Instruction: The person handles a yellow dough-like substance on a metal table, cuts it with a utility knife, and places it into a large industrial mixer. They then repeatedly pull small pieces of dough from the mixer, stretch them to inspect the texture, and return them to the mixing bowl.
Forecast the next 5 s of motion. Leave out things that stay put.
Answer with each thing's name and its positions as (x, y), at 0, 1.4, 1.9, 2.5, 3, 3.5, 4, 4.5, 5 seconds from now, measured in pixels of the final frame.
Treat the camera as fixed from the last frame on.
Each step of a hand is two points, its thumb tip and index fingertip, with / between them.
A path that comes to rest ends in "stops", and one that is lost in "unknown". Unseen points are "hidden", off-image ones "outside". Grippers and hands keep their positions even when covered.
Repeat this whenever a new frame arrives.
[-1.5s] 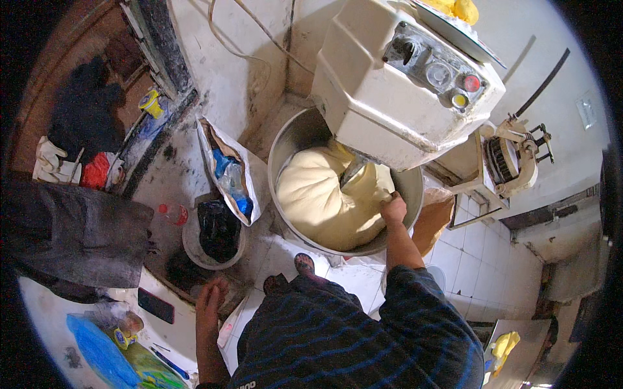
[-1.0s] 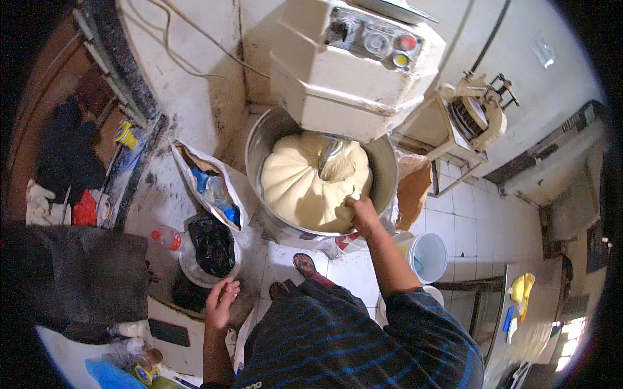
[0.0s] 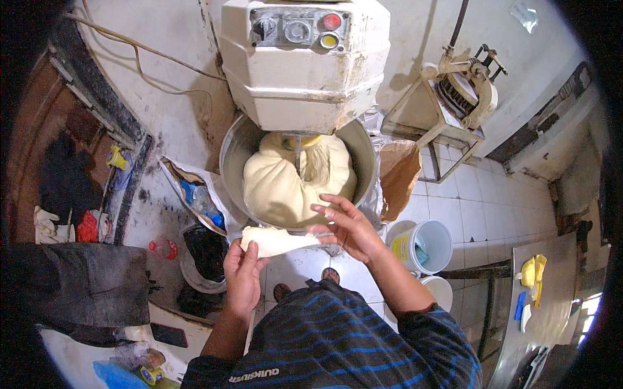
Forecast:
small piece of pale yellow dough: (273, 241) (290, 220) (300, 243) (287, 233) (281, 237) (301, 237) (287, 246) (285, 253) (302, 231)
left hand: (249, 243)/(253, 234) (263, 222)/(268, 219) (296, 246)/(291, 231) (271, 240)/(278, 230) (284, 239)/(276, 218) (258, 236)/(271, 230) (266, 249)/(275, 238) (292, 266)/(291, 247) (249, 239)/(273, 237)
right hand: (329, 213)/(320, 205) (316, 219)/(318, 192) (315, 217)/(307, 193) (300, 231)/(293, 234) (319, 209)/(307, 209) (319, 201)/(302, 210) (314, 223)/(298, 229) (302, 227)/(285, 227) (318, 200)/(293, 212)

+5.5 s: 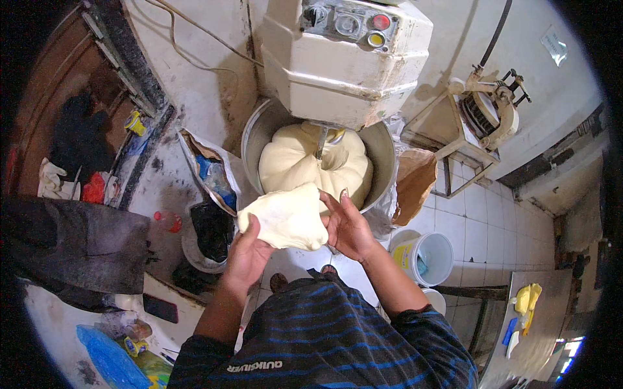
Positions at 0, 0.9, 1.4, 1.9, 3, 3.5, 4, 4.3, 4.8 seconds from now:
small piece of pale yellow dough: (284, 218) (278, 229) (260, 248) (254, 239) (257, 238) (271, 237) (272, 240) (271, 233) (263, 235)
left hand: (251, 215)/(274, 203) (229, 238)/(242, 216) (235, 248)/(256, 242) (219, 234)/(240, 225) (246, 244)/(254, 231) (229, 227)/(250, 221) (234, 226)/(257, 226) (230, 226)/(255, 217) (222, 220)/(245, 215)
right hand: (346, 191)/(308, 195) (295, 196)/(267, 206) (272, 209)/(264, 221) (276, 206)/(268, 203) (271, 218)/(260, 218) (303, 203)/(273, 209) (285, 253)/(276, 217) (278, 248)/(270, 219) (288, 217)/(274, 214)

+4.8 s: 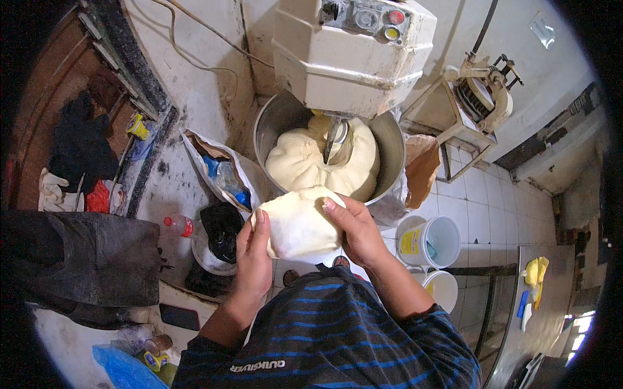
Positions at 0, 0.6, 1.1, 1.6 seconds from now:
small piece of pale yellow dough: (300, 224) (313, 224) (360, 178) hidden
left hand: (257, 212)/(277, 205) (269, 232)/(280, 223) (244, 229)/(255, 229) (242, 260)/(247, 262)
right hand: (327, 202)/(308, 201) (329, 225)/(343, 204) (362, 175)/(365, 176) (307, 210)/(312, 186)

